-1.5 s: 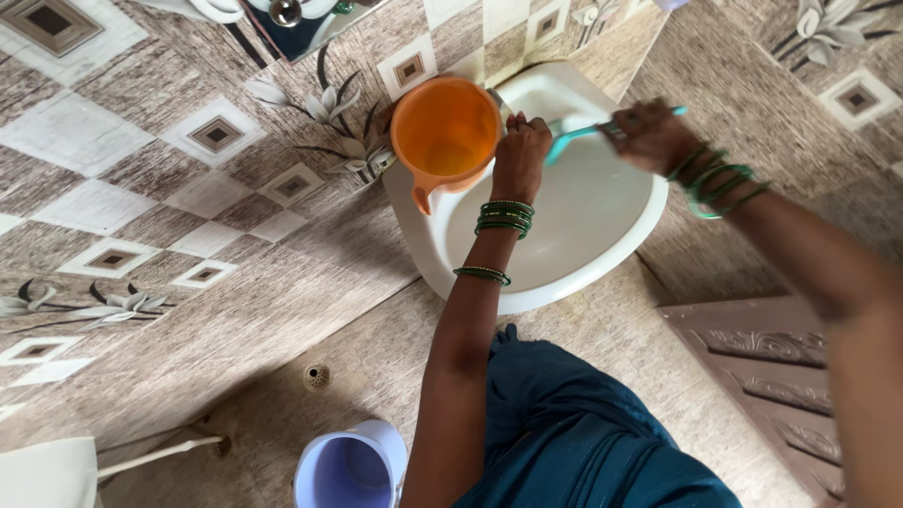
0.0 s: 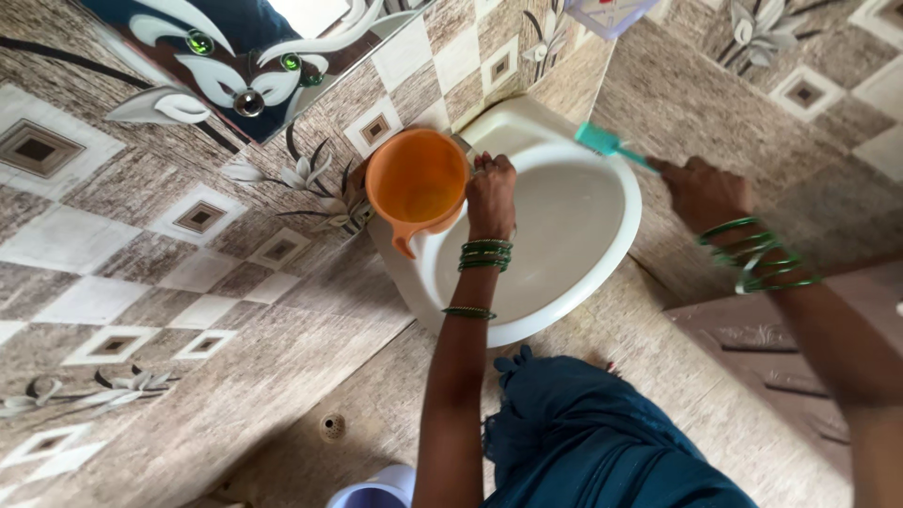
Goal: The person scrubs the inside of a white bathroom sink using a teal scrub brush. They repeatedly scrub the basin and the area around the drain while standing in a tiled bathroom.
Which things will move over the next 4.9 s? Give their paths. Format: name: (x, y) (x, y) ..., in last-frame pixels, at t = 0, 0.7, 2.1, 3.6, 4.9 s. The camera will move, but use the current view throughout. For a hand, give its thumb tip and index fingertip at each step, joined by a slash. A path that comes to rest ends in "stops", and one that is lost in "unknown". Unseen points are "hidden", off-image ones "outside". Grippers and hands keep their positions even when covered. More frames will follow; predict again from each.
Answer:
teal scrub brush: (629, 155) (597, 128) (586, 123) (550, 132) (527, 153)
left hand: (494, 184)/(497, 168) (497, 165)/(497, 166) stops
right hand: (659, 178)/(645, 157) (629, 140)/(619, 128) (608, 134)/(599, 128) (573, 140)/(574, 142) (571, 166)/(541, 150)

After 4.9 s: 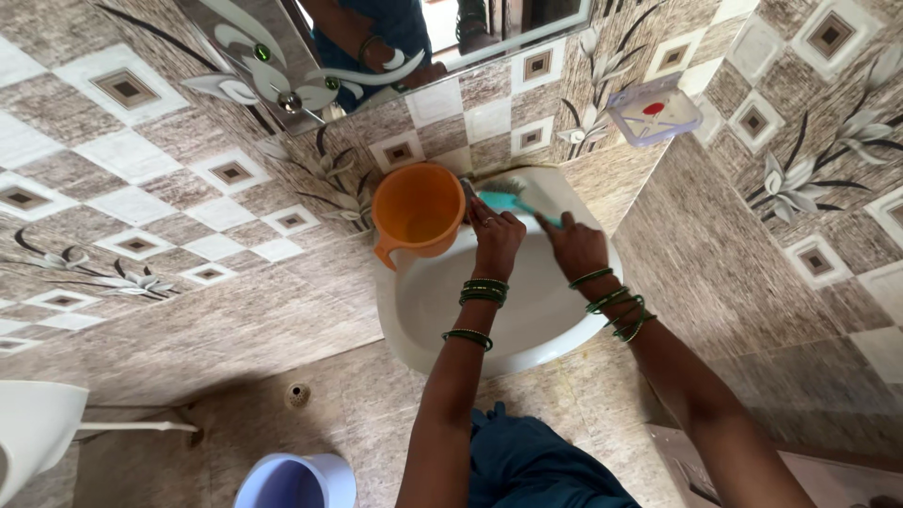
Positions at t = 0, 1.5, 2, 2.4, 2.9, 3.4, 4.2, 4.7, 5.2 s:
teal scrub brush: (525, 209) (555, 214) (553, 198) (587, 210) (600, 216) (620, 252) (614, 262) (604, 361) (604, 314)
left hand: (492, 217)/(489, 220) (493, 216)/(492, 225) (493, 215)/(489, 221) (486, 218)/(485, 223) (485, 215)/(485, 220) (487, 213)/(485, 221) (479, 213)/(470, 209) (484, 217)/(478, 213) (487, 219)/(480, 217)
right hand: (562, 234)/(539, 211) (576, 234)/(572, 224) (575, 226)/(569, 206) (603, 228)/(598, 215) (614, 233)/(609, 225) (636, 275)/(632, 259) (629, 285)/(635, 296) (608, 396)/(612, 391) (603, 352)/(609, 331)

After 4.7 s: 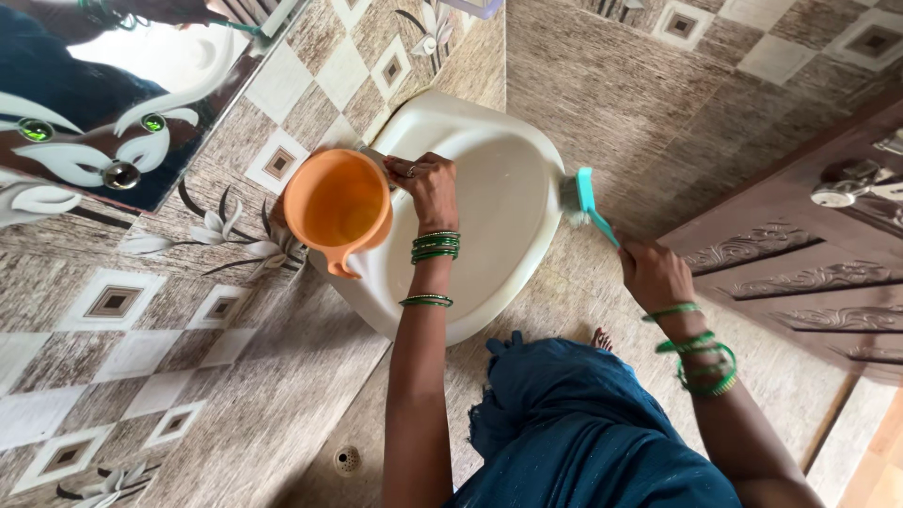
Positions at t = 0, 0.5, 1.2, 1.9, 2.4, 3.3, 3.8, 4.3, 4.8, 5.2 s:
teal scrub brush: (598, 220) (573, 181) (572, 186) (563, 197) (581, 249) (526, 347) (519, 348) (602, 269) (571, 282) (497, 377)
left hand: (415, 165)/(406, 165) (419, 166)/(410, 169) (418, 167)/(404, 162) (427, 202)/(420, 183) (452, 265)/(444, 257) (464, 363)/(484, 350) (470, 378)/(487, 365) (465, 381)/(482, 371) (440, 389)/(457, 378) (412, 379)/(430, 370)
right hand: (620, 246)/(620, 241) (592, 213)/(586, 193) (589, 217)/(585, 195) (577, 232)/(575, 205) (602, 285)/(599, 261) (570, 371)/(555, 353) (560, 366)/(544, 354) (619, 300)/(623, 295) (598, 305)/(607, 307) (551, 404)/(538, 397)

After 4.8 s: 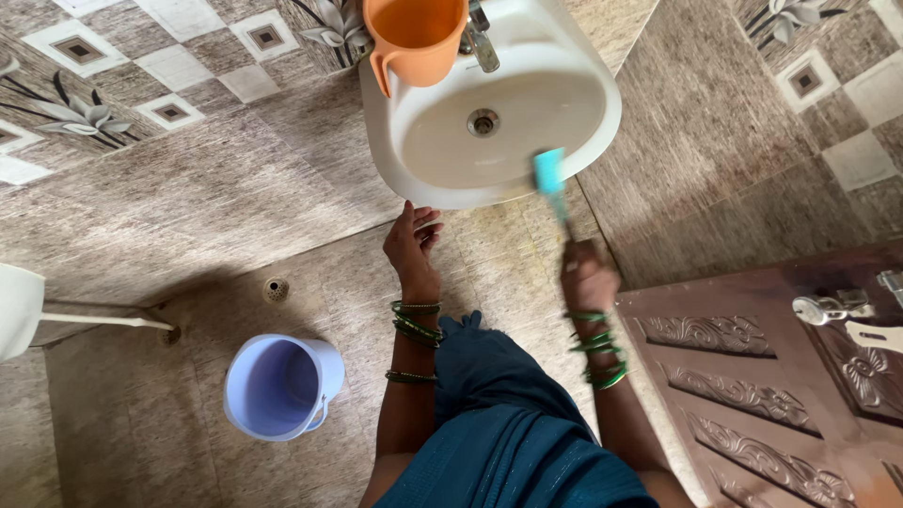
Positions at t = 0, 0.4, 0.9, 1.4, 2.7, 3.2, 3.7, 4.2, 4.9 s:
teal scrub brush: (560, 209) (453, 247) (557, 214) (547, 185) (613, 126) (604, 145) (571, 171) (540, 214) (576, 200)
left hand: (407, 207)/(425, 212) (390, 187)/(408, 193) (382, 160)/(400, 167) (371, 152)/(389, 158) (435, 136)/(455, 148) (460, 141)/(480, 152) (432, 153)/(454, 163) (399, 189)/(420, 197) (405, 183)/(424, 191)
right hand: (570, 238)/(575, 247) (482, 292)/(476, 279) (559, 253)/(563, 254) (552, 225)/(557, 199) (617, 162)/(622, 137) (628, 182)/(629, 158) (586, 220)/(588, 190) (553, 258)/(561, 251) (577, 241)/(587, 228)

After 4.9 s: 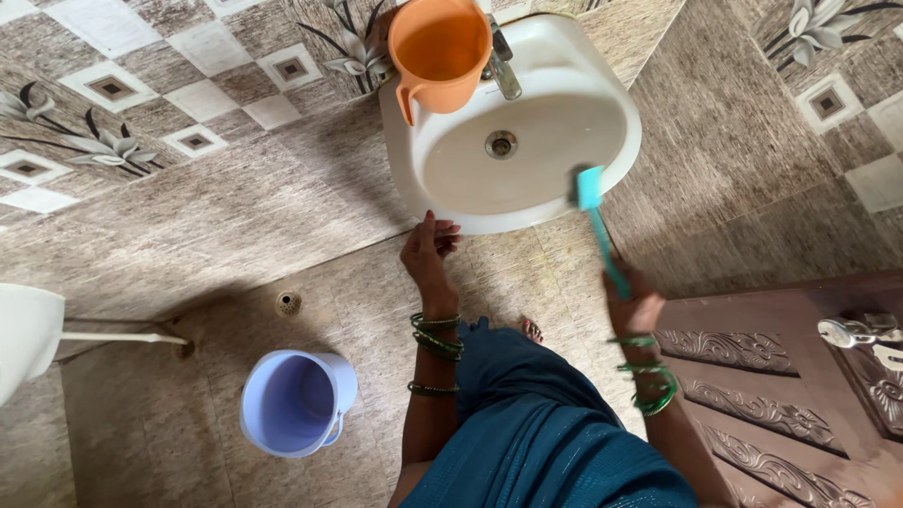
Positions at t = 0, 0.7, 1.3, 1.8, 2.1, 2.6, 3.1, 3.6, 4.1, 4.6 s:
teal scrub brush: (600, 229) (609, 202) (622, 198) (620, 173) (605, 202) (621, 227) (620, 227) (635, 223) (612, 229) (623, 221)
left hand: (427, 216)/(447, 224) (474, 200)/(494, 209) (501, 189)/(520, 198) (505, 187)/(524, 198) (502, 186)/(521, 195) (520, 179)/(538, 191) (545, 169)/(561, 181) (536, 175)/(552, 187) stops
right hand: (601, 270)/(612, 257) (617, 243)/(628, 226) (634, 233)/(641, 220) (630, 208)/(638, 193) (621, 240)/(626, 219) (639, 270)/(641, 256) (632, 270)/(635, 270) (642, 265)/(650, 246) (626, 269)/(628, 260) (632, 257)/(634, 259)

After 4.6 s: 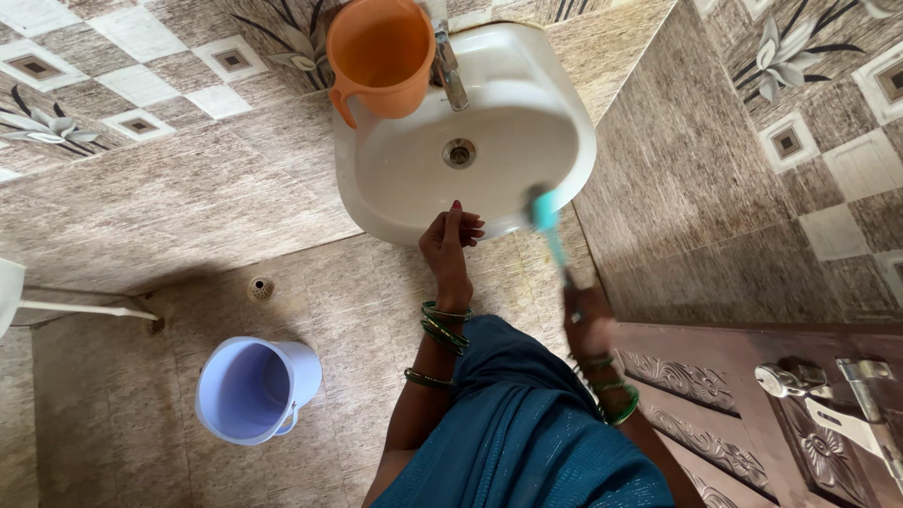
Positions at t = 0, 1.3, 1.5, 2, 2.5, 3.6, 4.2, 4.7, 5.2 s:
teal scrub brush: (557, 250) (574, 235) (540, 256) (525, 257) (516, 264) (512, 262) (545, 252) (541, 262) (514, 276)
left hand: (455, 207)/(473, 219) (442, 208)/(462, 221) (444, 207)/(463, 219) (440, 204)/(459, 217) (437, 205)/(456, 216) (430, 208)/(451, 218) (414, 219)/(435, 230) (387, 230)/(408, 240) (375, 238)/(394, 252)
right hand: (563, 288)/(564, 289) (573, 273)/(581, 261) (550, 296)/(550, 292) (539, 296)/(544, 296) (536, 299)/(535, 288) (534, 303)/(533, 289) (547, 294)/(548, 281) (532, 300)/(540, 281) (508, 315)/(516, 295)

